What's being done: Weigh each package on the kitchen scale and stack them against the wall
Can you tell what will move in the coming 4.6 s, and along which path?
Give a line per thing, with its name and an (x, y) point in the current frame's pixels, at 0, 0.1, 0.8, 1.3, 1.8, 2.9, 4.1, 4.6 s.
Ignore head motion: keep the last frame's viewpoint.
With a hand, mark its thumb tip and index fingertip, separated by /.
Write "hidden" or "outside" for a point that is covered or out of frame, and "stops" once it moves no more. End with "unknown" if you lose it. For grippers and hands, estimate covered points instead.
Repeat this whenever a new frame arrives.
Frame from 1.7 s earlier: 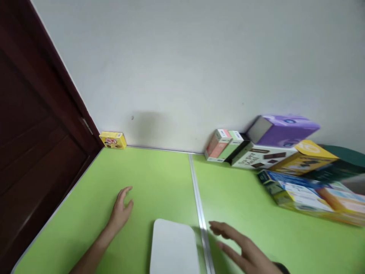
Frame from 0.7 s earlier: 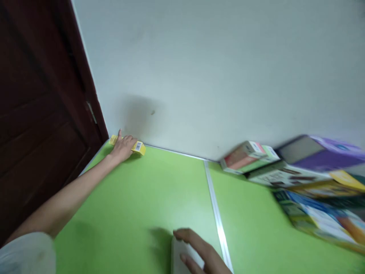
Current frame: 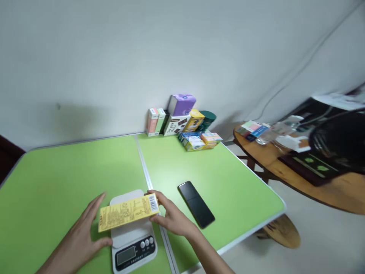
yellow snack box: (128, 212) (128, 214) (173, 139) (172, 132) (171, 133) (171, 133) (135, 203) (136, 205)
right hand: (153, 220)/(149, 191) (155, 220)/(151, 188) (185, 163)/(183, 150) (176, 148)/(175, 138) (173, 154)/(168, 149) (157, 211)/(154, 195) (160, 202)/(150, 186) (160, 203)/(154, 186)

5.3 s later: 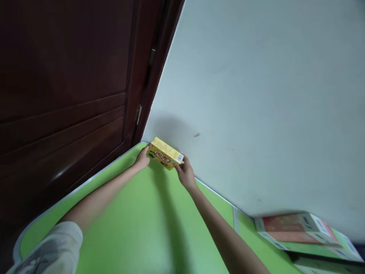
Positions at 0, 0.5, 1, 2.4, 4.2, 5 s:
yellow snack box: (165, 155) (158, 141) stops
small white and yellow soap box: outside outside outside outside (203, 270) (151, 145)
left hand: (148, 158)/(153, 144) (150, 146)/(146, 134) (167, 184)/(171, 174) outside (168, 248)/(176, 221) (149, 156)/(147, 145)
right hand: (175, 163)/(179, 155) (166, 151)/(165, 148) (175, 199)/(171, 192) outside outside (154, 151)/(157, 146)

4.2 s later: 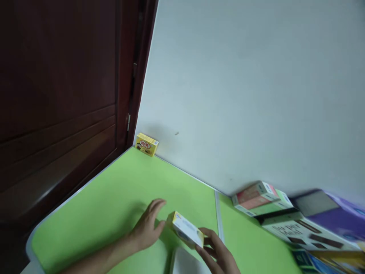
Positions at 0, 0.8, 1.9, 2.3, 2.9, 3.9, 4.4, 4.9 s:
small white and yellow soap box: (187, 231) (142, 147) stops
left hand: (161, 222)/(166, 201) (142, 157)/(139, 148) (142, 157)/(138, 148) (142, 172)/(143, 164) outside outside outside outside
right hand: (198, 243)/(195, 234) (146, 152)/(148, 148) (147, 156)/(149, 147) (147, 174)/(145, 169) outside outside outside outside

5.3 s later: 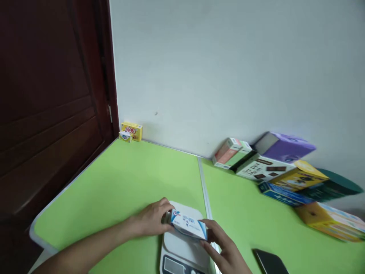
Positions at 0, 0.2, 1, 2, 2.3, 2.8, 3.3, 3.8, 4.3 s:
white and blue soap box: (189, 225) (166, 187) (125, 138) stops
left hand: (171, 228)/(176, 213) (153, 189)/(156, 178) (121, 141)/(120, 135) (122, 142)/(120, 135) (123, 141)/(120, 135) (120, 144)/(117, 135) (187, 196)/(198, 197) outside (343, 246)/(318, 211)
right hand: (202, 237)/(197, 221) (173, 195)/(172, 187) (130, 144)/(132, 141) (135, 143)/(143, 138) (134, 143)/(142, 137) (134, 148)/(133, 144) (184, 218)/(178, 211) outside outside

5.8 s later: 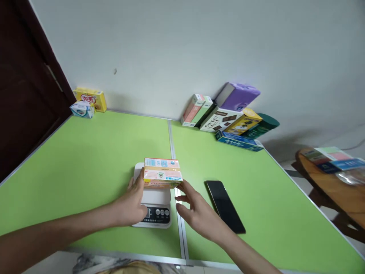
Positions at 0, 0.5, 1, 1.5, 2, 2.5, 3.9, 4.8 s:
orange and yellow wrapped pack: (163, 174) (154, 176) (146, 164) (107, 130) (90, 121) (78, 115) hidden hidden
left hand: (142, 207)/(149, 168) (139, 191)/(137, 155) (130, 174)/(134, 142) (95, 133)/(95, 121) (75, 127)/(65, 118) unknown
right hand: (178, 205)/(168, 173) (179, 188)/(180, 161) (152, 171)/(154, 154) (107, 133)/(112, 124) (92, 125)/(96, 114) (83, 121)/(87, 108) (209, 207)/(196, 202) (261, 151)/(267, 144)

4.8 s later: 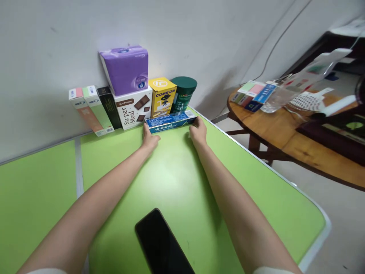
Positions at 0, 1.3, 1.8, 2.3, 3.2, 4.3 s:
long blue toothpaste box: (171, 122) outside outside outside (29, 161) (17, 166)
left hand: (159, 137)/(143, 122) outside outside outside unknown
right hand: (191, 127)/(193, 115) outside unknown

